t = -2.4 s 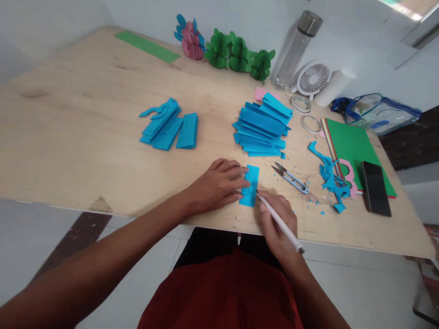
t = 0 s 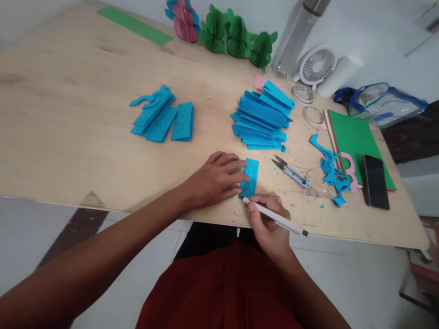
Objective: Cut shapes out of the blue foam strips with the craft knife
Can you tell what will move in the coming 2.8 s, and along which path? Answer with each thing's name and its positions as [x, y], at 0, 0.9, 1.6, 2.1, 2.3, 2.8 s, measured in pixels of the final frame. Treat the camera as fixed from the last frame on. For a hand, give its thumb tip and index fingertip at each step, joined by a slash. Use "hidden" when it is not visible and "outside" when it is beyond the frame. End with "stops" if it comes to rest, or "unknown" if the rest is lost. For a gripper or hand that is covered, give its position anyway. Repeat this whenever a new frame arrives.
white pen-shaped craft tool: [275, 217] [275, 216] [279, 216] [284, 215] [286, 214] [291, 211]
right hand: [253, 204]/[249, 206] [253, 203]/[249, 207] [256, 202]/[253, 205] [261, 202]/[257, 204] [263, 201]/[259, 202] [268, 198]/[265, 198]

